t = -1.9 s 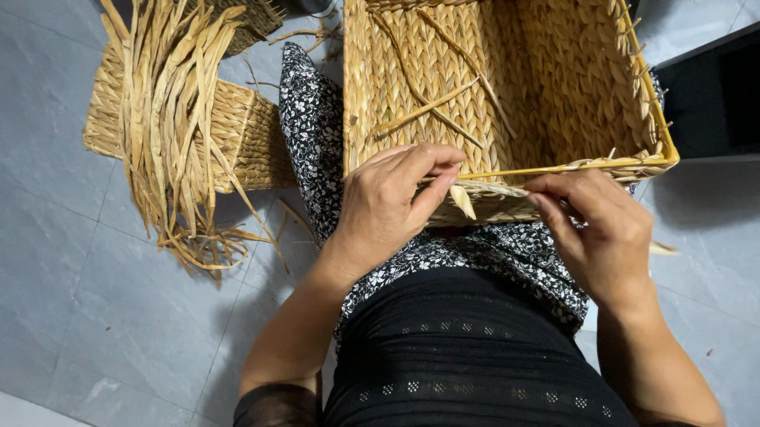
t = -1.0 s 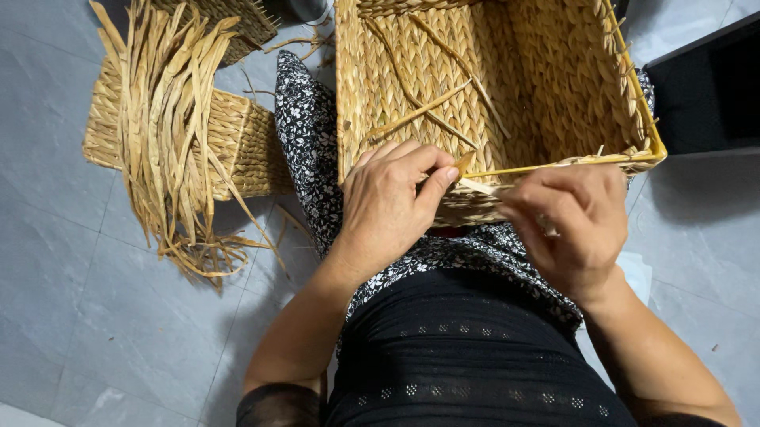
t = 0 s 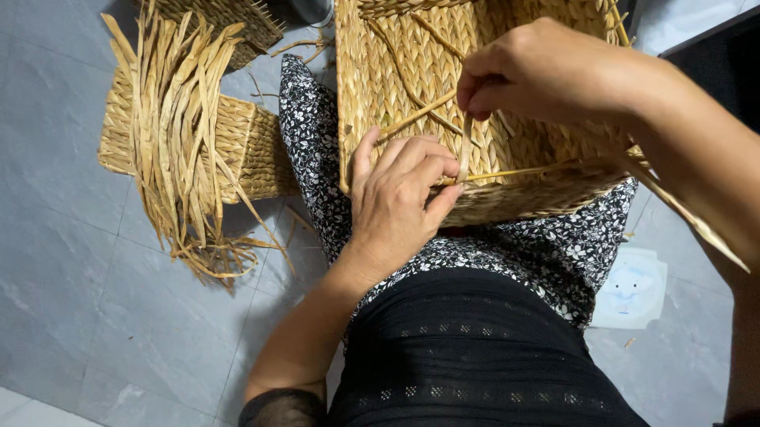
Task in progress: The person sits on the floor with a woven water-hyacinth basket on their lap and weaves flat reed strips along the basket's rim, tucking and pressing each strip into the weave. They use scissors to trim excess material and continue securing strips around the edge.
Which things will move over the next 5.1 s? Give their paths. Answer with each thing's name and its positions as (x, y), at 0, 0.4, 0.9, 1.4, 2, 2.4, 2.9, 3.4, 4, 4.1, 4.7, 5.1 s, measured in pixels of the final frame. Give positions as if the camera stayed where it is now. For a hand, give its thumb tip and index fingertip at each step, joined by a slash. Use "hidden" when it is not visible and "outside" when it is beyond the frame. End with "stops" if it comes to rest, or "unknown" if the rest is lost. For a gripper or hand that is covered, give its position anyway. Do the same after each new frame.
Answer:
flat pale reed strip: (600, 145) (622, 173) (573, 148) (582, 149) (535, 258) (541, 291) (571, 14) (500, 137) (522, 208) (580, 205) (526, 60) (485, 182)
left hand: (461, 190)/(450, 177) (462, 175)/(453, 168) (464, 179)/(459, 171) (454, 184)/(459, 170) (457, 180)/(466, 166) (465, 176)/(460, 169) (462, 186)/(472, 167) (474, 180)/(471, 173) (461, 181)/(473, 162) (459, 181)/(471, 158) (479, 183)/(489, 161) (482, 176)/(482, 168)
right hand: (475, 104)/(467, 98) (475, 159)/(474, 150) (573, 154)/(563, 138) (466, 205)/(475, 192) (564, 302)/(540, 284) (568, 332)/(572, 329) (623, 26)/(560, 24) (503, 209)/(500, 179) (560, 222)/(544, 228) (610, 217)/(587, 221) (676, 105)/(598, 107) (489, 204)/(479, 186)

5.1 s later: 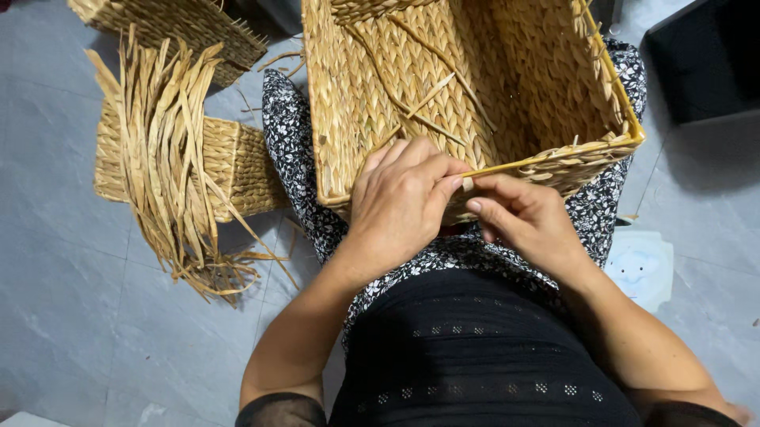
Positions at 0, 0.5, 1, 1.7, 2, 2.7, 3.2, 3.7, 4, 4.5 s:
flat pale reed strip: (468, 183) (572, 178) (602, 75) (479, 187) (513, 204) (597, 96) (495, 176) (520, 204) (543, 207) (523, 86)
left hand: (461, 179)/(462, 170) (449, 186)/(446, 182) (449, 187)/(479, 169) (473, 176)/(473, 168) (462, 184)/(480, 163) (466, 183)/(492, 159) (486, 170)/(481, 171) (471, 178)/(486, 159) (465, 175)/(474, 160) (484, 179)/(509, 146)
right hand: (475, 204)/(465, 187) (616, 208)/(585, 201) (677, 95)/(594, 100) (492, 201)/(480, 190) (530, 221)/(523, 221) (657, 125)/(577, 107) (516, 207)/(512, 171) (533, 234)/(526, 224) (562, 248)/(551, 232) (541, 76)/(542, 63)

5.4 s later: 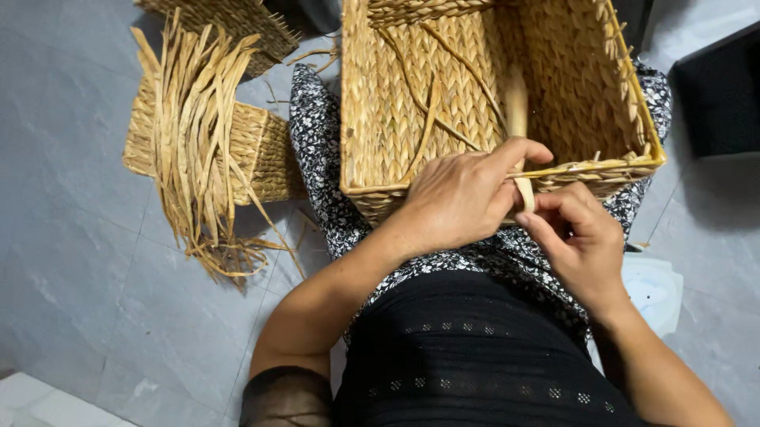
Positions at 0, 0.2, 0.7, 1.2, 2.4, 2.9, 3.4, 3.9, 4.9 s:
rectangular woven basket with yellow rim frame: (493, 95) (493, 97) (494, 95) (493, 92) (478, 92) stops
flat pale reed strip: (519, 136) (534, 207) (645, 179) (554, 171) (521, 198) (596, 181) (521, 137) (519, 187) (619, 238)
left hand: (520, 183)/(536, 153) (510, 182)/(522, 160) (528, 179)/(538, 157) (535, 178)/(532, 166) (509, 184)/(519, 166) (513, 182)/(520, 163) (516, 174)/(531, 157) (515, 179)/(520, 163) (536, 190)/(540, 167)
right hand: (521, 218)/(530, 202) (551, 238)/(554, 236) (684, 211)/(625, 191) (623, 174)/(590, 164) (526, 225)/(543, 217) (626, 192)/(643, 181) (535, 114)/(526, 107) (548, 216)/(545, 198) (623, 208)/(609, 195)

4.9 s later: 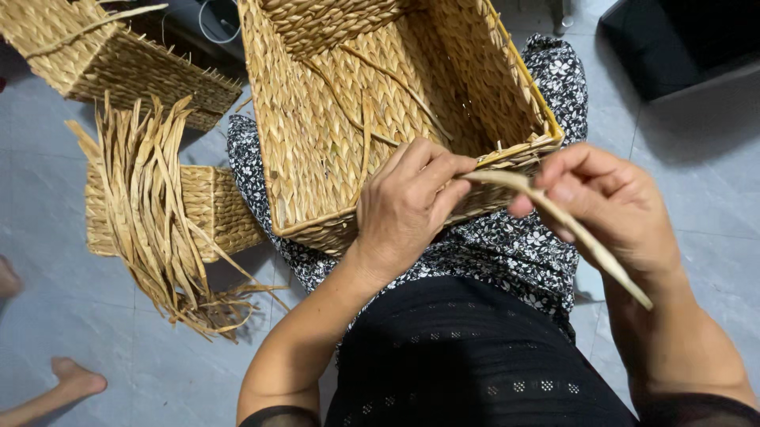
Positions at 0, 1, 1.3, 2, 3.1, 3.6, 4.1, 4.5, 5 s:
flat pale reed strip: (558, 216) (510, 85) (489, 94) (469, 123) (502, 232) (549, 197) (474, 108) (472, 96) (484, 110)
left hand: (472, 187)/(469, 165) (482, 164)/(461, 158) (477, 174)/(458, 163) (465, 185)/(448, 159) (457, 162)/(446, 137) (461, 189)/(461, 166) (463, 169)/(463, 163) (485, 166)/(468, 166) (488, 171)/(464, 164)
right hand: (554, 186)/(539, 177) (499, 79)/(481, 78) (486, 98)/(469, 87) (478, 135)/(451, 117) (542, 280)/(548, 284) (526, 207)/(512, 197) (471, 138)/(488, 61) (476, 88)/(453, 65) (486, 94)/(478, 85)

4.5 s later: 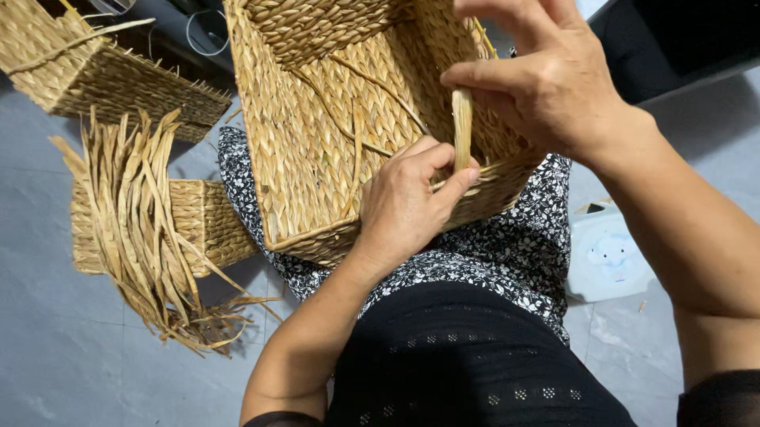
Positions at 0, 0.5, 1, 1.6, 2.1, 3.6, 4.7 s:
flat pale reed strip: (462, 107) (474, 120) (467, 124) (471, 136) (494, 199) (474, 115) (480, 132)
left hand: (476, 175)/(460, 175) (479, 179)/(455, 173) (474, 184)/(449, 172) (459, 164)/(447, 170) (462, 162)/(451, 167) (471, 167)/(457, 168) (488, 176)/(472, 165)
right hand: (466, 100)/(442, 78) (475, 104)/(467, 96) (467, 120)/(463, 112) (500, 199)/(492, 176) (526, 211)/(514, 192) (495, 95)/(476, 86) (490, 126)/(482, 115)

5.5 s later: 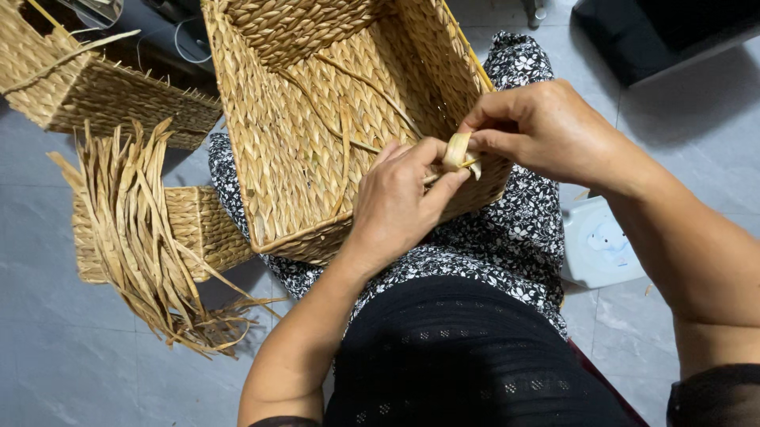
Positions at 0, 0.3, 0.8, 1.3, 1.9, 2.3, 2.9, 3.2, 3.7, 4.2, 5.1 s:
flat pale reed strip: (457, 147) (453, 142) (476, 162) (504, 169) (492, 192) (457, 109) (470, 131) (462, 148) (463, 148) (470, 143) (466, 121)
left hand: (461, 174)/(446, 167) (452, 165)/(459, 153) (454, 148)/(433, 117) (456, 149)/(453, 143) (464, 169)/(467, 155) (471, 153)/(454, 158) (476, 164)/(456, 153) (472, 169)/(445, 155) (462, 159)/(452, 156) (468, 148)/(456, 157) (468, 155)/(461, 159)
right hand: (474, 140)/(467, 131) (504, 146)/(488, 128) (501, 185)/(501, 182) (509, 178)/(504, 169) (488, 175)/(467, 176) (471, 81)/(446, 69) (481, 118)/(475, 107) (473, 138)/(473, 128) (482, 151)/(476, 142) (478, 177)/(479, 162) (495, 98)/(472, 91)

